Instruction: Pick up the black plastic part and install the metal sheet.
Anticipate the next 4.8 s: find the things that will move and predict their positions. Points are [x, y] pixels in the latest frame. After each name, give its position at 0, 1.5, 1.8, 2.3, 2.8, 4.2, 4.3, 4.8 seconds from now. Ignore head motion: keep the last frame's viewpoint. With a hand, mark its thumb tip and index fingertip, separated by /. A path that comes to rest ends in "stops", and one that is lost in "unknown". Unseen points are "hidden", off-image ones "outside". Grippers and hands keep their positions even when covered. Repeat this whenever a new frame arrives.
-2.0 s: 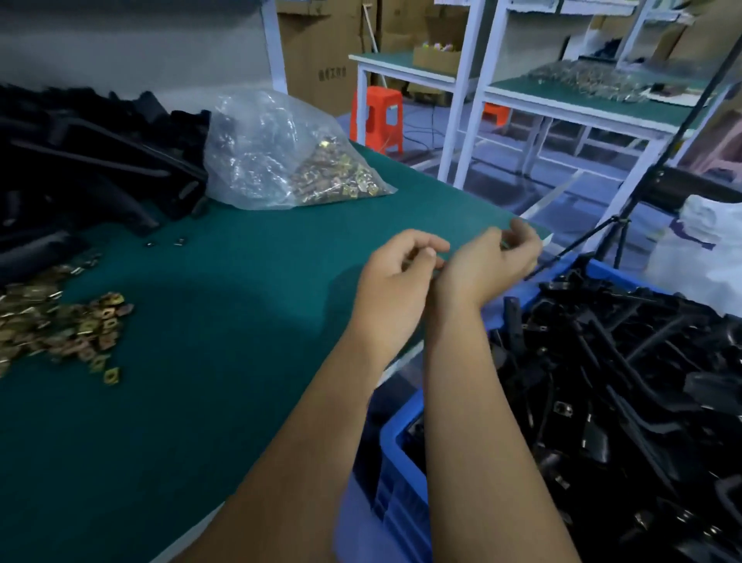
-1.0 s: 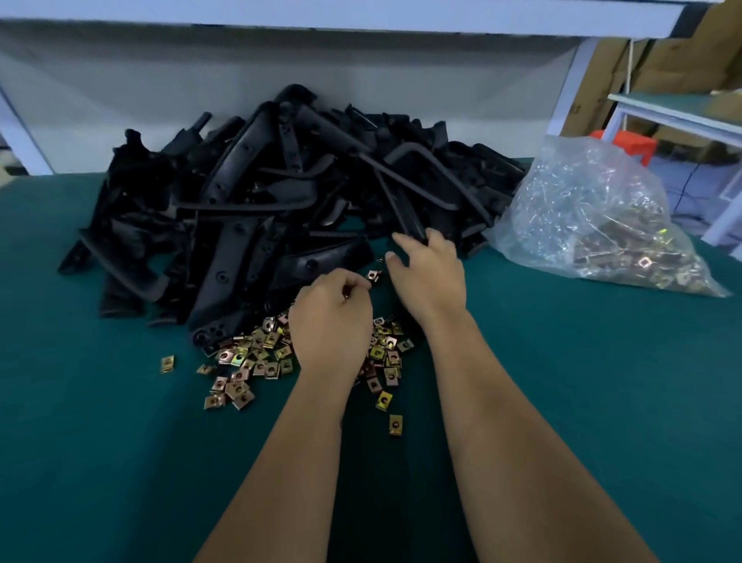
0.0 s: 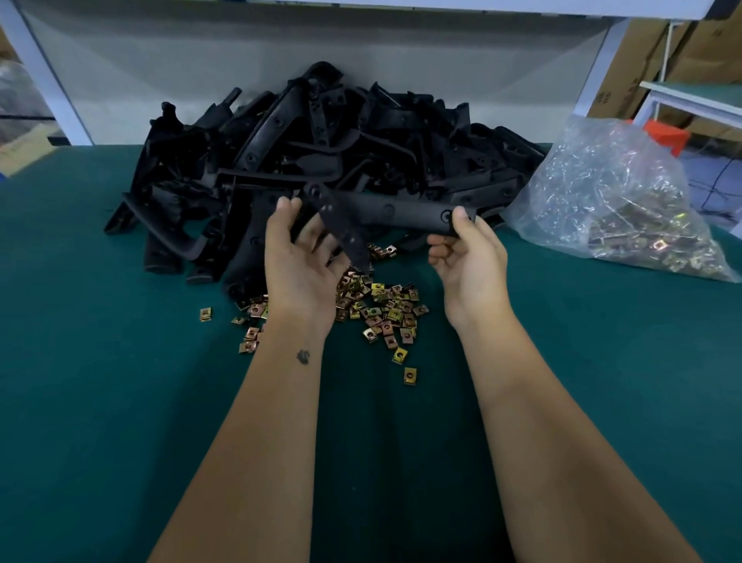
black plastic bracket: [371, 212] [279, 212] [284, 215] [304, 220] [306, 212] [295, 215] stops
brass metal clip: hidden hidden [377, 252] [393, 229] [379, 232] [368, 234] stops
left hand: [286, 200]/[309, 197] [338, 226]/[324, 222] [339, 222]/[329, 226] [367, 231]/[352, 228] [377, 241]/[351, 226] [357, 228]/[348, 229] [356, 226]/[347, 227] [357, 227]/[344, 224]
right hand: [453, 213]/[443, 216] [359, 292]/[358, 285] [377, 258]/[378, 250] [391, 243]/[393, 229] [384, 242]/[381, 233] [373, 246]/[363, 228] stops

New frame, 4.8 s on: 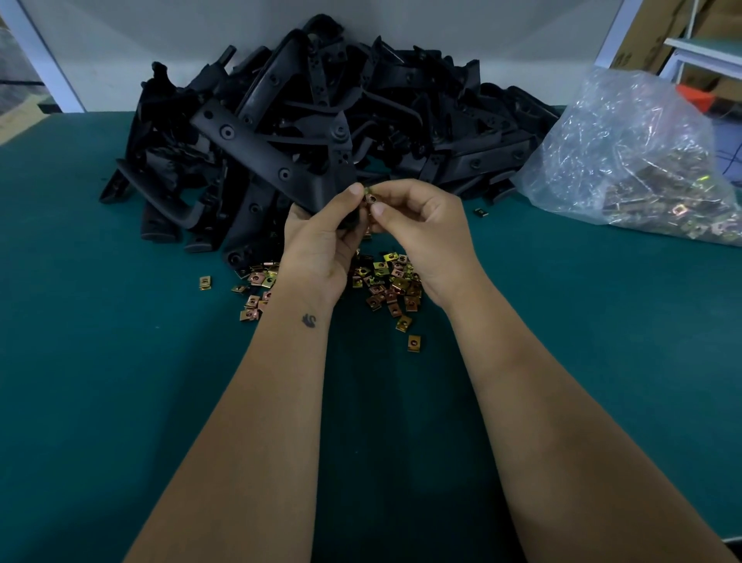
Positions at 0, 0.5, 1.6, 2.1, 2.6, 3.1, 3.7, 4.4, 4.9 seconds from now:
black plastic bracket: [292, 180] [289, 184] [340, 175] [347, 174] [348, 179] [288, 176] [292, 182] [307, 177] [304, 178]
brass metal clip: [370, 197] [360, 197] [408, 180] [411, 181] [412, 183] [340, 152] [341, 156] [361, 160] [354, 148]
brass metal clip: hidden hidden hidden hidden hidden hidden [382, 222] [416, 183] [396, 187]
left hand: [359, 190]/[345, 188] [352, 191]/[336, 193] [398, 205]/[385, 188] [401, 210]/[389, 188] [412, 221]/[391, 196] [357, 183]/[342, 185] [355, 183]/[344, 189] [368, 202]/[355, 190] [347, 186]/[352, 180]
right hand: [375, 209]/[367, 193] [370, 210]/[366, 203] [410, 191]/[410, 182] [408, 190]/[405, 183] [392, 194]/[396, 200] [414, 216]/[398, 225] [383, 228]/[377, 219] [414, 196]/[406, 171] [402, 194]/[399, 185]

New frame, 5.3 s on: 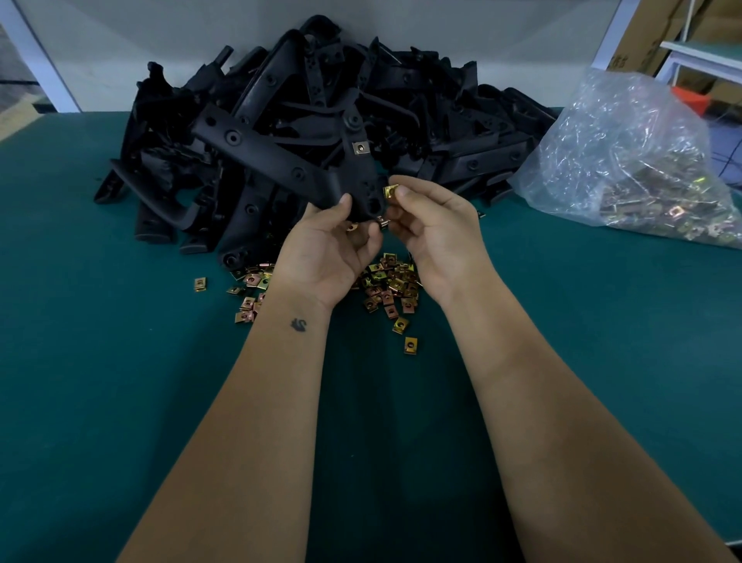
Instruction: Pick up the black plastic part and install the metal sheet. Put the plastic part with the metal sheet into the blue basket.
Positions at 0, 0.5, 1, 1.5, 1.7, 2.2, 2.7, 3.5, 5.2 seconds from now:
black plastic bracket: [305, 176] [311, 174] [317, 172] [332, 167] [330, 166] [310, 202] [315, 205] [332, 196] hidden
brass metal clip: [361, 147] [367, 151] [372, 152] [393, 167] [393, 165] [356, 148] [360, 151] hidden hidden
brass metal clip: [391, 192] [381, 194] [377, 190] [377, 202] [380, 200] [381, 182] [385, 186] [412, 179] hidden
left hand: [355, 196]/[356, 182] [357, 198]/[363, 181] [349, 184]/[364, 189] [366, 195]/[367, 188] [367, 195]/[369, 187] [365, 194]/[368, 186] [365, 196]/[367, 191] [367, 197]/[367, 178] outside
right hand: [395, 196]/[389, 184] [386, 198]/[383, 189] [374, 199]/[374, 202] [374, 208]/[384, 213] [376, 206]/[388, 214] [385, 180]/[385, 184] [378, 197]/[384, 190] [398, 183]/[404, 186] unknown

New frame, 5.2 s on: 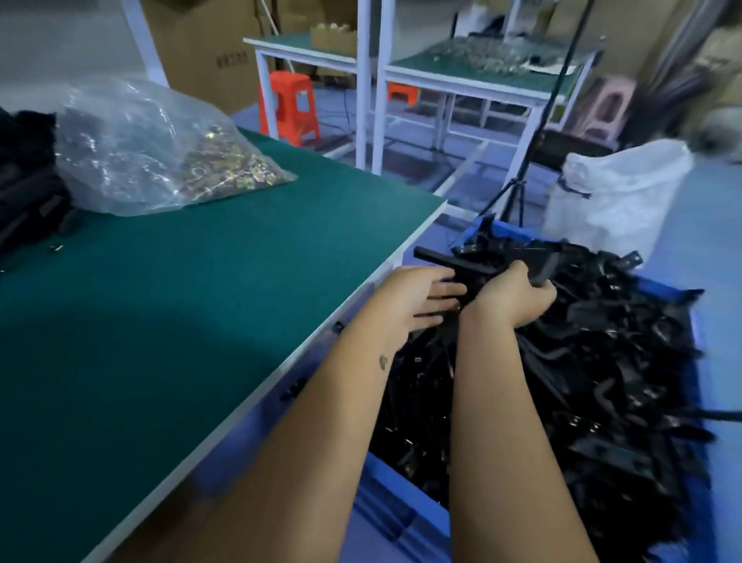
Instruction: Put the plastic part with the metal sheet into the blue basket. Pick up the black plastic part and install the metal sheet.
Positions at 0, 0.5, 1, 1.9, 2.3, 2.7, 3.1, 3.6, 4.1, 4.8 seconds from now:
black plastic bracket: hidden hidden hidden outside [74, 134] outside outside outside outside outside
black plastic bracket: outside outside outside outside [21, 214] outside stops
left hand: [445, 270]/[457, 276] [363, 229]/[388, 220] outside outside outside outside outside outside outside outside

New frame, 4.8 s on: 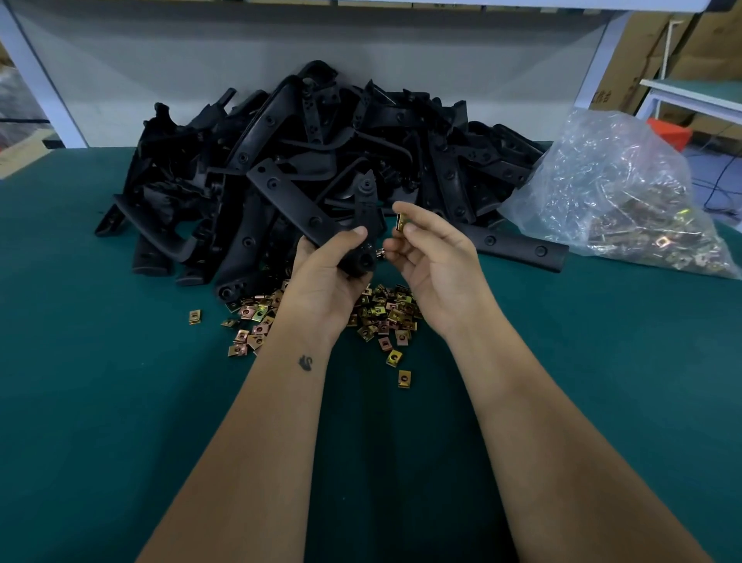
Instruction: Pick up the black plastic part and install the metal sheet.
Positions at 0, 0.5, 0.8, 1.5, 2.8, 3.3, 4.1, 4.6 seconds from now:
black plastic bracket: [320, 226] [331, 228] [335, 229] [339, 225] [328, 224] [265, 221] [270, 221] [290, 217]
brass metal clip: [401, 222] [411, 217] [407, 218] [403, 223] hidden [315, 206] [318, 198] [341, 199]
brass metal clip: hidden hidden hidden hidden hidden hidden [355, 290] [377, 256]
left hand: [364, 231]/[346, 219] [373, 234]/[357, 227] [377, 236]/[360, 225] [382, 242]/[368, 214] [368, 221]/[354, 210] [301, 209]/[293, 213] [311, 217]/[301, 212] [336, 228]/[316, 223]
right hand: [401, 232]/[392, 208] [407, 229]/[409, 217] [406, 229]/[408, 218] [396, 232]/[395, 215] [369, 233]/[378, 244] [358, 254]/[353, 253] [351, 294]/[351, 285] [381, 254]/[377, 249]

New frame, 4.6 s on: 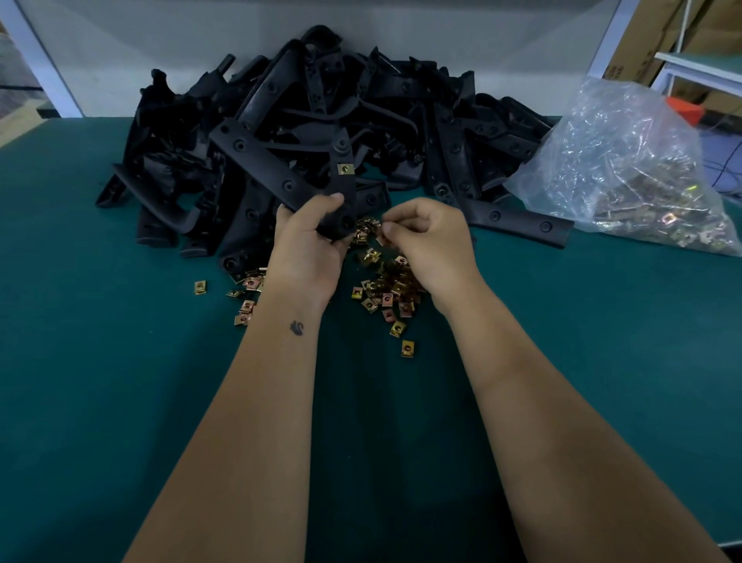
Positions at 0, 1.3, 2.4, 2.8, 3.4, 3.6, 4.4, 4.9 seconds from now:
black plastic bracket: [294, 188] [323, 189] [324, 184] [333, 183] [341, 184] [334, 180] [313, 194] [317, 195]
brass metal clip: [345, 169] [376, 173] [381, 174] [389, 172] [398, 180] [388, 165] [368, 161] [371, 166]
brass metal clip: [381, 229] [388, 203] [383, 214] [390, 214] [385, 215] [386, 207] stops
left hand: [341, 200]/[320, 194] [363, 208]/[352, 184] [367, 209]/[357, 177] [377, 206]/[366, 178] [386, 211]/[373, 183] [380, 204]/[373, 177] [372, 222]/[372, 190] [357, 209]/[381, 201]
right hand: [385, 227]/[382, 221] [393, 207]/[391, 201] [381, 216]/[382, 202] [387, 217]/[397, 194] [385, 219]/[395, 197] [391, 196]/[394, 191] [366, 204]/[380, 216] [363, 207]/[383, 224]

